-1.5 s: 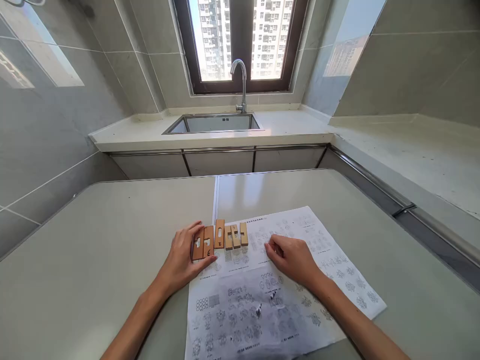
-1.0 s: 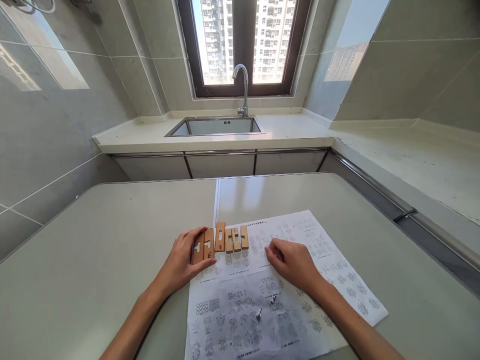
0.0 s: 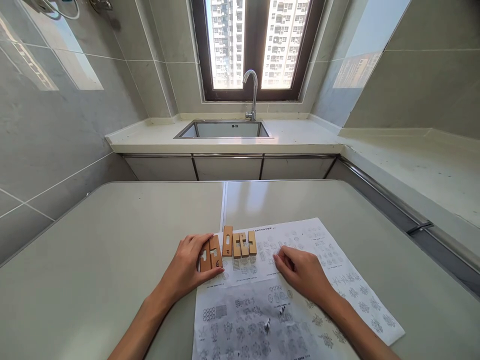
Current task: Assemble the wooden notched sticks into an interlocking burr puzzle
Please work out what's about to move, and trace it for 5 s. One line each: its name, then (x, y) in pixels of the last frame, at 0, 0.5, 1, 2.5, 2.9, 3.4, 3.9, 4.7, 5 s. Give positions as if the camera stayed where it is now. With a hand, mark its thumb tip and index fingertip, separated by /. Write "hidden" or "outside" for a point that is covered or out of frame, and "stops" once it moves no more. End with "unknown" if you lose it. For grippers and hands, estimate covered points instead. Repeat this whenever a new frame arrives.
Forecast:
flat brown wooden piece with T-shaped notch: (205, 256) (205, 257) (205, 250) (208, 303) (246, 280) (288, 253) (286, 242) (288, 253) (281, 254)
flat brown wooden piece with C-shaped notch: (215, 252) (216, 253) (216, 247) (218, 295) (279, 291) (298, 250) (297, 249) (297, 256) (301, 250)
flat brown wooden piece with closed slot: (227, 241) (227, 241) (227, 241) (231, 285) (292, 283) (306, 254) (307, 255) (307, 250) (313, 247)
left hand: (219, 268)/(214, 237) (217, 271)/(214, 238) (217, 261)/(213, 231) (232, 310)/(234, 262) (301, 316)/(301, 256) (311, 269)/(303, 232) (283, 256)/(273, 275) (277, 265)/(269, 285) (276, 263)/(267, 282)
right hand: (277, 256)/(289, 269) (278, 256)/(289, 269) (278, 256)/(288, 269) (279, 257)/(290, 271) (288, 270)/(268, 266) (294, 240)/(279, 239) (294, 242)/(278, 237) (297, 233)/(288, 237) (301, 231)/(299, 233)

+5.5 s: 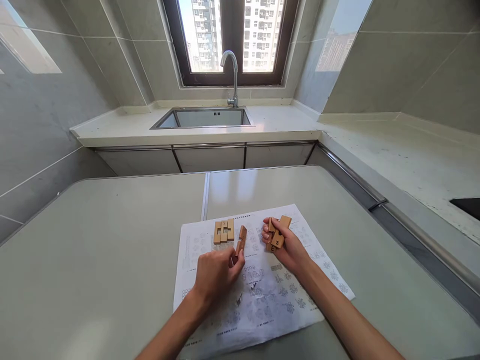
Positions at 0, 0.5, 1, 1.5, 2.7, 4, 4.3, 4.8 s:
flat brown wooden piece with C-shaped notch: (271, 235) (268, 237) (256, 248) (261, 255) (260, 256) (249, 241) (249, 239) (246, 238)
flat brown wooden piece with closed slot: (281, 231) (280, 234) (271, 245) (274, 247) (267, 243) (250, 237) stops
left hand: (240, 253)/(232, 269) (241, 251)/(231, 268) (256, 260)/(252, 274) (252, 263)/(243, 279) (255, 262)/(246, 277) (243, 250)/(239, 268) stops
right hand: (271, 218)/(268, 221) (269, 221)/(266, 221) (263, 229)/(256, 232) (264, 227)/(253, 232) (267, 225)/(247, 236) (258, 235)/(272, 257) (255, 237)/(256, 254) (260, 233)/(259, 253)

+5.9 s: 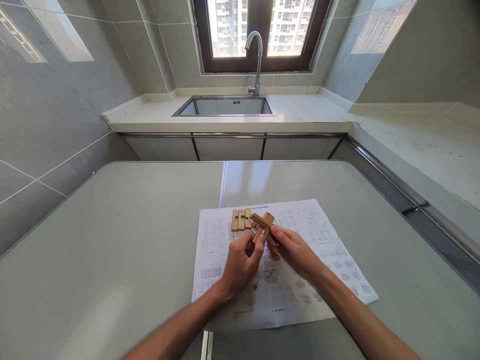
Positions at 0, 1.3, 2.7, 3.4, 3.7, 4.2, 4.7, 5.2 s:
flat brown wooden piece with T-shaped notch: hidden (255, 234) (308, 221) (291, 234) (291, 235) (289, 240) (281, 248) (270, 250)
flat brown wooden piece with C-shaped notch: (264, 225) (244, 215) (269, 227) (269, 239) (269, 239) (270, 241) stops
flat brown wooden piece with closed slot: (263, 223) (246, 212) (270, 227) (277, 243) (277, 243) (277, 246) (285, 239) (276, 237)
left hand: (264, 236)/(253, 252) (241, 220)/(241, 238) (262, 232)/(264, 237) (269, 243)/(272, 246) (267, 242)/(272, 245) (268, 243)/(273, 246) (268, 240)/(271, 240) (283, 270)/(267, 221)
right hand: (272, 227)/(276, 245) (257, 251)/(255, 236) (305, 208)/(304, 218) (291, 220)/(293, 229) (289, 221)/(286, 225) (285, 225)/(281, 224) (278, 232)/(273, 235) (277, 236)/(273, 237)

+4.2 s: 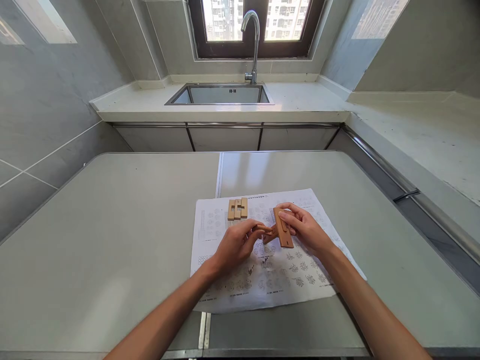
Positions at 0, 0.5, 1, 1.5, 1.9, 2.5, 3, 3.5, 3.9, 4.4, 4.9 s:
flat brown wooden piece with T-shaped notch: (283, 228) (275, 236) (265, 238) (261, 235) (263, 231) (301, 193) (308, 192) stops
flat brown wooden piece with C-shaped notch: (265, 230) (269, 228) (267, 231) (265, 232) (268, 229) (302, 195) (307, 195) stops
flat brown wooden piece with closed slot: (271, 234) (279, 227) (270, 226) (268, 225) (270, 223) (303, 197) stops
pale notched wooden stick: (231, 209) (231, 209) (231, 209) (231, 209) (231, 209) (231, 209) (231, 209) (231, 209) (235, 212) (242, 224) (240, 219)
pale notched wooden stick: (238, 209) (238, 209) (238, 209) (238, 209) (238, 209) (238, 209) (238, 209) (238, 209) (240, 210) (251, 224) (250, 221)
pale notched wooden stick: (244, 207) (244, 207) (244, 207) (244, 207) (244, 207) (244, 207) (244, 207) (244, 207) (245, 208) (258, 216) (264, 213)
left hand: (263, 231)/(267, 233) (263, 227)/(266, 228) (277, 255)/(262, 210) (271, 243)/(264, 213) (271, 241)/(263, 211) (266, 235)/(263, 216) (264, 236)/(267, 228) (233, 213)/(230, 199) (247, 226)/(244, 200) (251, 239)/(249, 211) (247, 235)/(244, 202)
right hand: (279, 212)/(275, 213) (273, 220)/(267, 223) (271, 224)/(268, 226) (270, 223)/(268, 226) (270, 220)/(266, 223) (303, 198)/(303, 196) (299, 201)/(305, 200) (271, 215)/(271, 218) (267, 217)/(268, 221) (262, 228)/(261, 204) (262, 227)/(265, 202)

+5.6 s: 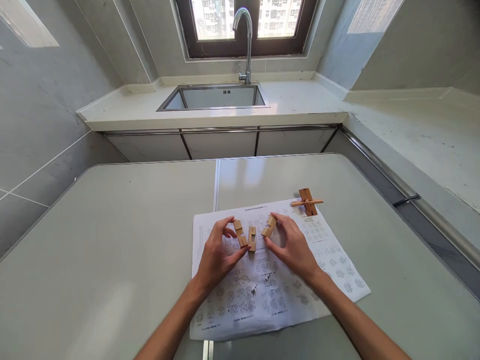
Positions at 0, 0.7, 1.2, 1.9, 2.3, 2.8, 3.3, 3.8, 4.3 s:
pale notched wooden stick: (240, 234) (240, 232) (245, 236) (254, 248) (254, 251) (254, 251) (255, 249) (247, 240) (246, 237)
left hand: (248, 245)/(235, 219) (245, 244)/(235, 219) (248, 248)/(242, 222) (255, 264)/(251, 231) (258, 267)/(253, 237) (260, 270)/(252, 237) (263, 270)/(251, 235) (252, 255)/(240, 227) (253, 250)/(241, 226)
right hand: (267, 235)/(269, 214) (255, 252)/(249, 249) (262, 247)/(256, 238) (266, 246)/(262, 240) (265, 249)/(266, 242) (266, 249)/(266, 244) (265, 247)/(267, 241) (270, 237)/(267, 230) (267, 239)/(268, 219)

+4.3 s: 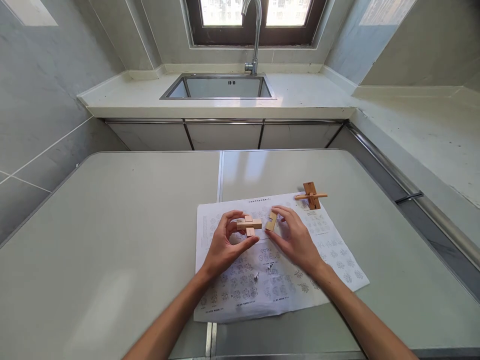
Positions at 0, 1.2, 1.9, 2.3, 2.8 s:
pale notched wooden stick: (249, 226) (256, 232) (251, 234) (252, 228) (261, 241)
pale notched wooden stick: (249, 225) (252, 229) (258, 238) (253, 224) (257, 237)
pale notched wooden stick: (271, 220) (262, 230) (264, 235) (252, 221) (264, 237)
left hand: (257, 238)/(244, 216) (264, 245)/(249, 221) (265, 252)/(255, 223) (262, 246)/(247, 218) (270, 259)/(261, 225)
right hand: (269, 229)/(271, 209) (263, 241)/(262, 229) (258, 248)/(262, 239) (266, 238)/(267, 217) (267, 235)/(273, 253)

